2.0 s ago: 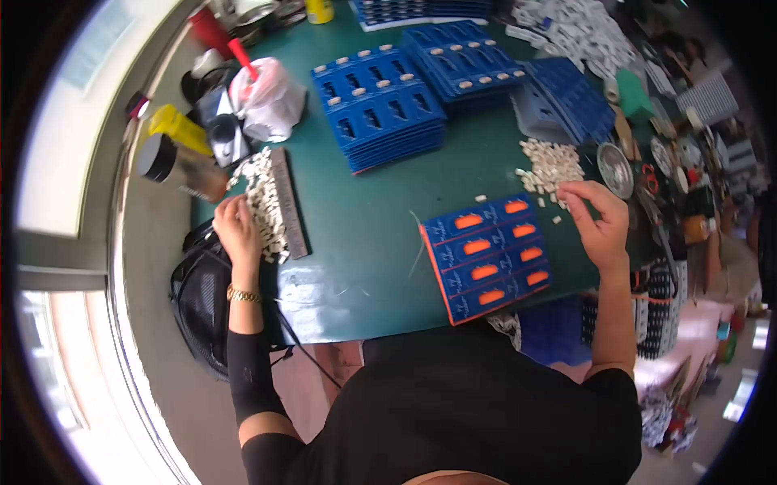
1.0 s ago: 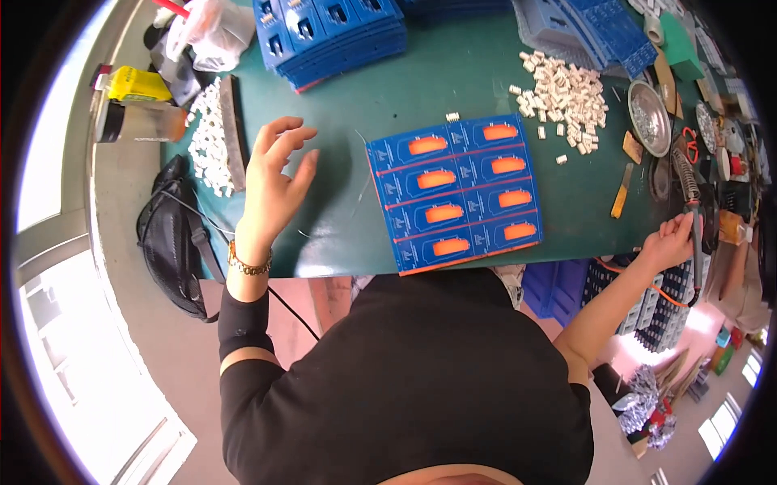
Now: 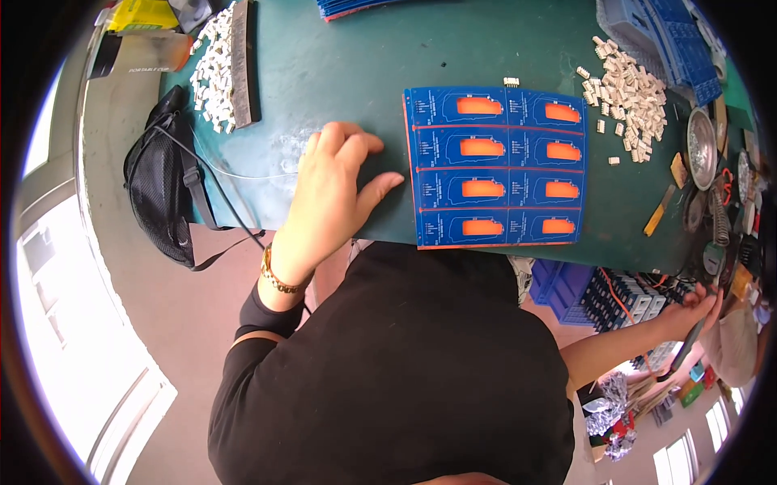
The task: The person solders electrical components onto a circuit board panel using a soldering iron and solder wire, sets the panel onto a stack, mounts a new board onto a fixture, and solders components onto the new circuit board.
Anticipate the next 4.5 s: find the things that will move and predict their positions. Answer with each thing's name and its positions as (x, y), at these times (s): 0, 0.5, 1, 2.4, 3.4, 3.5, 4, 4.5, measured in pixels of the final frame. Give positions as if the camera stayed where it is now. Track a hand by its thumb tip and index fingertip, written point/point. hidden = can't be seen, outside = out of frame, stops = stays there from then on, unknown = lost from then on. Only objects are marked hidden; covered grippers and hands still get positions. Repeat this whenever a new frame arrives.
gray and orange soldering iron: (707, 309) (672, 340) (597, 255) (595, 172) (582, 161) (582, 166) (572, 175) (575, 186)
thin solder wire: (285, 176) (385, 152) (514, 210) (351, 119) (358, 123) (358, 124) (366, 131) (370, 131)
left hand: (386, 179)/(376, 154) (375, 152)/(380, 152) (487, 203)/(490, 195) (444, 133)/(449, 125) (448, 133)/(456, 127) (450, 132)/(459, 126) (462, 139)/(469, 128) (463, 144)/(470, 134)
right hand: (715, 295)/(719, 285) (671, 354)/(690, 328) (540, 233)/(597, 216) (578, 188)/(585, 161) (558, 180)/(561, 150) (559, 181)/(563, 151) (552, 187)/(557, 160) (553, 195)/(557, 172)

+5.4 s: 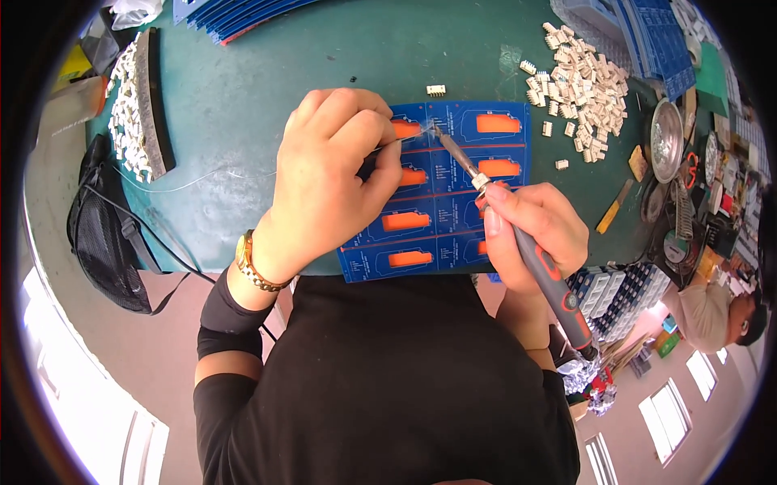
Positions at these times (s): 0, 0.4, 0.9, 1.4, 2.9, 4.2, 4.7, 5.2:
gray and orange soldering iron: (512, 230) (526, 257) (515, 220) (526, 230) (526, 257) (503, 275) (523, 267) (526, 283)
thin solder wire: (267, 173) (275, 186) (243, 183) (243, 183) (274, 186) (287, 179) (314, 185) (299, 274)
left hand: (377, 145)/(382, 142) (380, 174)/(382, 176) (373, 143)/(377, 142) (373, 151)/(377, 147) (383, 185)/(389, 190) (395, 182)/(398, 185) (301, 194)/(295, 184) (429, 292)/(438, 297)
right hand: (492, 205)/(496, 184) (509, 246)/(528, 227) (493, 199)/(504, 180) (510, 208)/(515, 194) (511, 247)/(518, 231) (482, 252)/(489, 241) (503, 253)/(526, 237) (479, 326)/(509, 276)

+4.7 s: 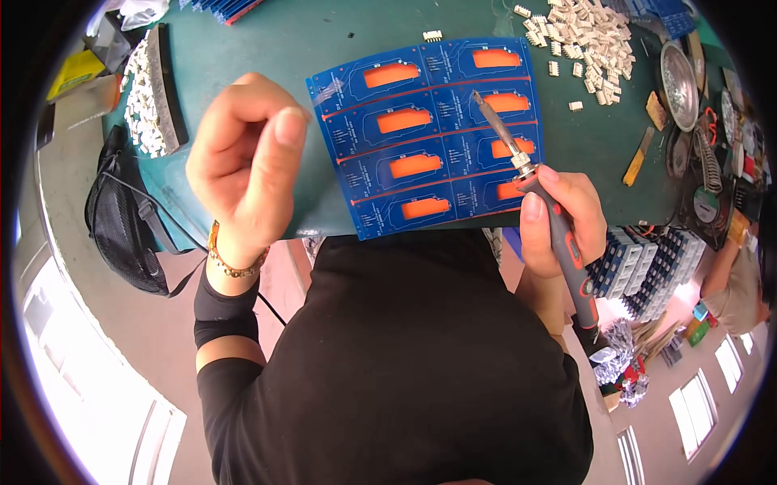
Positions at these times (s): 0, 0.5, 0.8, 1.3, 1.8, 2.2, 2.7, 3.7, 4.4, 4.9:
gray and orange soldering iron: (546, 204) (555, 230) (563, 221) (630, 248) (647, 248) (620, 242) (534, 266) (514, 258) (529, 274) (524, 286)
thin solder wire: (306, 112) (297, 209) (335, 204) (367, 182) (366, 153) (270, 278) (286, 241) (291, 236) (288, 251) (292, 253)
left hand: (292, 120)/(288, 113) (441, 230)/(449, 231) (472, 228)/(486, 229) (554, 259)/(567, 263) (566, 253)/(573, 244) (370, 175)/(370, 174) (380, 183)/(376, 183) (395, 185)/(394, 185) (399, 200)/(397, 201) (403, 213)/(407, 213)
right hand: (523, 193)/(544, 167) (502, 271)/(530, 207) (501, 238)/(562, 201) (596, 247)/(641, 242) (619, 238)/(661, 239) (617, 268)/(634, 216) (526, 230)/(529, 210) (511, 226)/(513, 208) (526, 244)/(529, 227) (518, 265)/(519, 249)

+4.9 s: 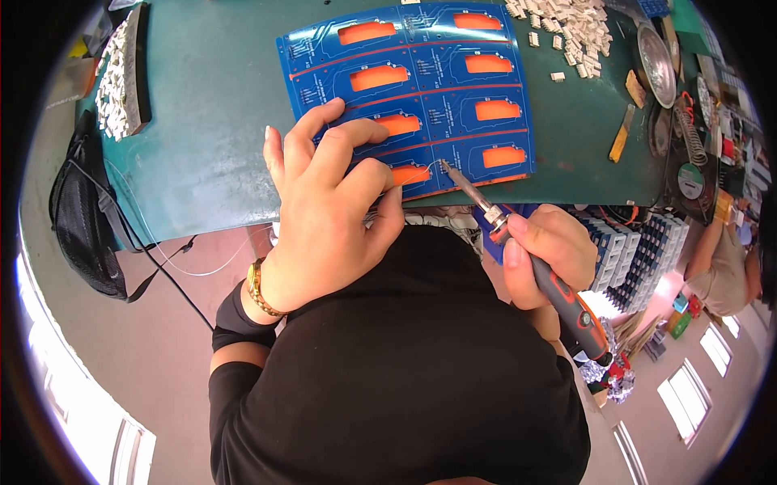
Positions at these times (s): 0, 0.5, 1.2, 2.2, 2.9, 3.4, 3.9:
gray and orange soldering iron: (528, 252) (523, 254) (525, 261) (694, 281) (696, 233) (703, 193) (706, 186)
thin solder wire: (249, 236) (256, 233) (261, 235) (176, 90) outside stops
blue circuit board panel: (415, 97) (415, 97) (417, 96) (401, 104) (409, 103) (401, 105) (417, 112)
left hand: (376, 189)/(380, 187) (378, 193)/(384, 194) (394, 188)/(394, 189) unknown
right hand: (511, 240)/(513, 218) (508, 246)/(511, 221) (508, 253)/(514, 228) (699, 257)/(710, 254) (701, 204)/(706, 206) (695, 162)/(696, 167) (644, 148)/(638, 128)

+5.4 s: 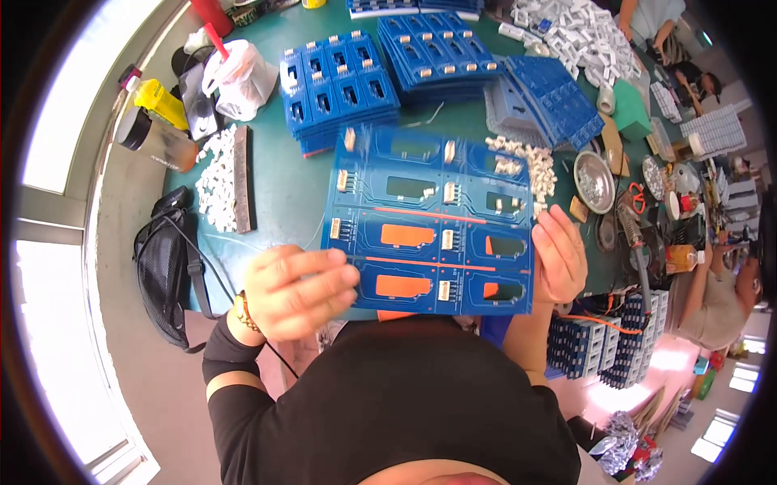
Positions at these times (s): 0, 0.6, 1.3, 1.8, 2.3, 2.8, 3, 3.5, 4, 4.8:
blue circuit board panel: (433, 221) (407, 175) (403, 185) (442, 36) (441, 44) stops
orange plastic fixture: (410, 261) (410, 261) (410, 261) (429, 256) (432, 257) (423, 253) (420, 254) (415, 251) (415, 245) (385, 246)
left hand: (334, 280)/(342, 288) (307, 196)/(301, 202) (276, 160)/(290, 159) (351, 255)/(357, 245) (360, 263)/(365, 251) (353, 253)/(358, 246) (352, 246)/(359, 239) (350, 238)/(369, 213) (341, 247)/(376, 220) (359, 231)/(355, 222)
right hand: (532, 231)/(535, 225) (475, 230)/(482, 184) (489, 184)/(483, 195) (495, 62)/(496, 71) (479, 56)/(480, 64) (460, 60)/(499, 61) (475, 66)/(501, 60) (477, 248)/(477, 237) (485, 265)/(475, 255) (460, 291)/(474, 280)

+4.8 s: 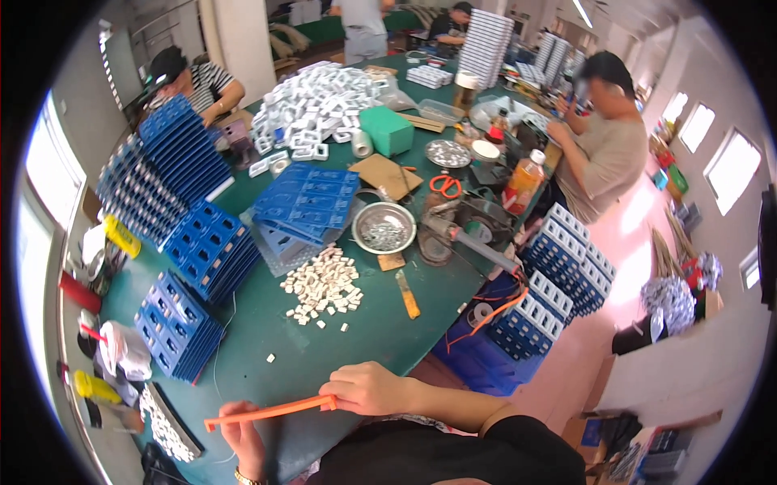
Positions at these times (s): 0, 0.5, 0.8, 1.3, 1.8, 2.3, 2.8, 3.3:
thin solder wire: (216, 364) (216, 364) (216, 364) (216, 364) (216, 364) (216, 364) (234, 413) (234, 413)
orange plastic fixture: (272, 411) (212, 355) (153, 339) (151, 321) (160, 319) (163, 321) (175, 317) (175, 313)
left hand: (246, 414)/(245, 409) (181, 358)/(171, 343) (134, 298)/(135, 299) (146, 278)/(142, 288) (153, 283)/(150, 292) (150, 287)/(150, 290) stops
right hand: (328, 409)/(327, 396) (279, 375)/(283, 289) (193, 359)/(184, 308) (185, 342)/(181, 299) (192, 338)/(189, 304) (197, 330)/(191, 311) (197, 377)/(200, 345) (191, 355)/(195, 339)

